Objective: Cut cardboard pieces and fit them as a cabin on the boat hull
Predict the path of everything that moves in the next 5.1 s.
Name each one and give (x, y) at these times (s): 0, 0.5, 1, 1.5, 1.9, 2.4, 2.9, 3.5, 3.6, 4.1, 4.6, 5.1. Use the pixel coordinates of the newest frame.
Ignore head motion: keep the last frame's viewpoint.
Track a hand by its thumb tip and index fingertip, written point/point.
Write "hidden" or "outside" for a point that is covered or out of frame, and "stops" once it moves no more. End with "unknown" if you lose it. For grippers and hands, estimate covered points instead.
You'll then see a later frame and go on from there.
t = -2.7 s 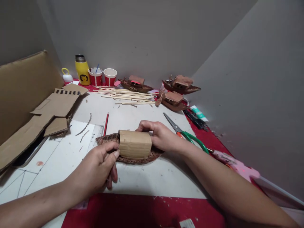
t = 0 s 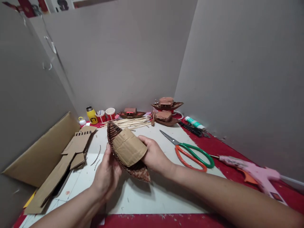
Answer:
curved cardboard piece with printed text: (129, 148) (118, 142) (131, 158) (131, 164) (129, 158) (129, 161) (131, 160) (134, 155) (135, 155) (135, 159) (136, 161) (136, 163)
brown boat hull: (128, 155) (117, 157) (129, 172) (131, 176) (126, 168) (126, 172) (127, 171) (126, 170) (126, 170) (127, 173) (128, 173) (130, 175)
left hand: (111, 143)/(121, 137) (108, 137)/(121, 137) (121, 144)/(132, 144) (124, 147)/(134, 146) (121, 143)/(136, 148) (121, 145)/(132, 147) (121, 143)/(134, 147) (127, 151)/(135, 148) (128, 153)/(135, 149) (131, 159)/(136, 150) (132, 160)/(137, 152) (134, 162)/(137, 153)
right hand: (133, 151)/(135, 150) (135, 149)/(134, 136) (130, 176)/(121, 154) (125, 178)/(118, 159) (142, 154)/(129, 131) (135, 177)/(121, 150) (134, 177)/(126, 150) (134, 171)/(129, 149) (135, 172)/(129, 150) (136, 173)/(127, 153) (138, 177)/(127, 154) (138, 178)/(127, 155)

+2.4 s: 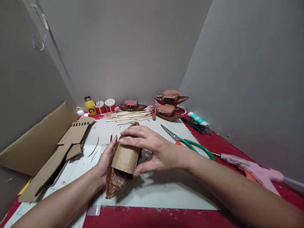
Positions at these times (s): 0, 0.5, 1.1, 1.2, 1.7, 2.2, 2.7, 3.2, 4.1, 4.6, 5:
curved cardboard piece with printed text: (127, 156) (129, 155) (133, 149) (133, 149) (133, 153) (134, 155) (134, 157) (126, 142) (132, 147) (134, 143) (134, 154)
brown boat hull: (123, 165) (124, 165) (123, 164) (124, 164) (124, 166) (125, 167) (127, 169) (123, 151) (124, 163) (133, 147) (133, 147)
left hand: (119, 138)/(131, 140) (119, 136)/(133, 140) (126, 145)/(134, 142) (127, 147)/(134, 143) (130, 153)/(135, 144) (131, 154)/(136, 146) (132, 156)/(135, 147) (124, 145)/(126, 133) (121, 138)/(127, 147) (120, 151)/(124, 138) (114, 152)/(122, 134)
right hand: (133, 173)/(119, 144) (132, 173)/(124, 144) (132, 166)/(127, 143) (133, 167)/(127, 143) (134, 168)/(125, 146) (136, 171)/(125, 148) (135, 173)/(125, 149) (138, 125)/(138, 126) (138, 136)/(143, 139) (139, 132)/(143, 135) (139, 141)/(139, 148)

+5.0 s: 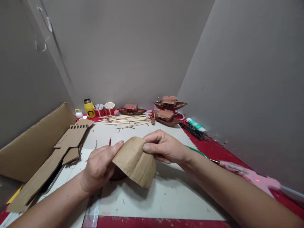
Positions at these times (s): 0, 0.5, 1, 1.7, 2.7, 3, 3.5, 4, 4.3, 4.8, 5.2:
curved cardboard piece with printed text: (135, 160) (129, 154) (131, 166) (135, 170) (143, 185) (143, 188) (141, 192) (141, 198) (143, 199) (145, 201) (133, 161)
left hand: (114, 157)/(124, 139) (125, 161)/(131, 154) (128, 162)/(138, 165) (130, 162)/(136, 169) (135, 170)/(141, 178) (137, 166)/(136, 175) (138, 172)/(138, 184) (136, 178)/(134, 191) (137, 180)/(139, 190) (138, 178)/(137, 188) (121, 146)/(122, 145)
right hand: (142, 147)/(140, 154) (138, 163)/(129, 151) (143, 161)/(135, 162) (139, 165)/(132, 167) (139, 170)/(142, 178) (138, 167)/(143, 174) (138, 171)/(146, 182) (137, 176)/(145, 185) (136, 172)/(141, 179) (137, 171)/(140, 178) (146, 157)/(161, 168)

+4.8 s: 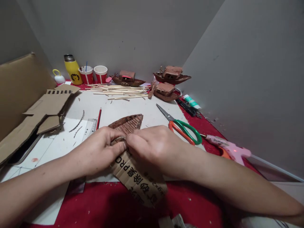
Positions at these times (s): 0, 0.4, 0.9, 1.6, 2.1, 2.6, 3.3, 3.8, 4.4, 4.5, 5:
curved cardboard piece with printed text: (136, 171) (127, 129) (116, 128) (115, 129) (109, 126) (106, 122) (103, 121) (112, 124) (102, 113) (110, 115) (121, 129)
left hand: (130, 149)/(128, 158) (112, 109)/(113, 110) (125, 125)/(121, 117) (125, 128)/(122, 122) (124, 129)/(124, 127) (119, 125)/(120, 123) (118, 121)/(117, 120) (113, 126)/(118, 122) (114, 119)/(111, 121) (121, 124)/(117, 119) (129, 130)/(129, 132)
right hand: (130, 141)/(132, 148) (145, 125)/(162, 137) (138, 129)/(152, 141) (132, 123)/(134, 133) (136, 129)/(140, 140) (139, 129)/(142, 140) (131, 128)/(137, 137) (124, 135)/(131, 141) (124, 139)/(130, 148) (128, 123)/(130, 127) (124, 129)/(124, 130)

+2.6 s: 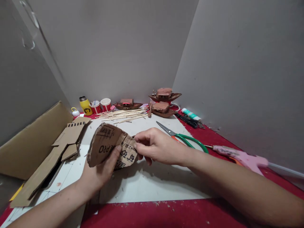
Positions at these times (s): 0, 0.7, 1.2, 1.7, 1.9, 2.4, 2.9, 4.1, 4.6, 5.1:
curved cardboard piece with printed text: (112, 146) (111, 145) (117, 146) (109, 139) (115, 140) (125, 150) (128, 151) (129, 162) (130, 165) (128, 178)
left hand: (121, 147)/(122, 145) (121, 144)/(121, 143) (118, 148)/(122, 145) (118, 142)/(117, 144) (123, 146)/(121, 142) (130, 150)/(131, 151) (129, 151)/(128, 155) (124, 146)/(124, 155) (124, 150)/(120, 161) (124, 149)/(120, 161)
right hand: (138, 149)/(140, 157) (132, 148)/(138, 155) (128, 154)/(132, 159) (127, 158)/(132, 165) (128, 145)/(131, 148) (126, 149)/(127, 150) (126, 148)/(125, 145) (126, 150)/(129, 152) (127, 150)/(131, 153) (130, 146)/(124, 148)

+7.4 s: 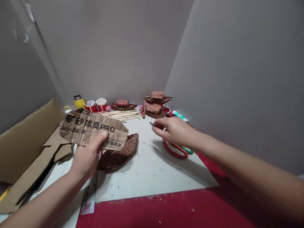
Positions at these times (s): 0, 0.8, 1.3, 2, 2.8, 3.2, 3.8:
curved cardboard piece with printed text: (94, 130) (87, 130) (87, 137) (95, 150) (125, 165) (142, 188) (151, 203)
scissors with green and orange handles: (171, 142) (177, 133) (186, 159) (176, 170) (190, 195) (202, 193) (181, 185)
left hand: (109, 132)/(107, 129) (101, 137)/(103, 133) (106, 145)/(106, 141) (119, 159)/(118, 155) (141, 179)/(142, 176) (153, 197)/(156, 206) (162, 217)/outside
right hand: (155, 130)/(156, 133) (178, 140)/(178, 131) (182, 179)/(174, 162) (169, 192)/(189, 182) (182, 210)/(201, 217) (193, 209)/(205, 206) (173, 207)/(184, 196)

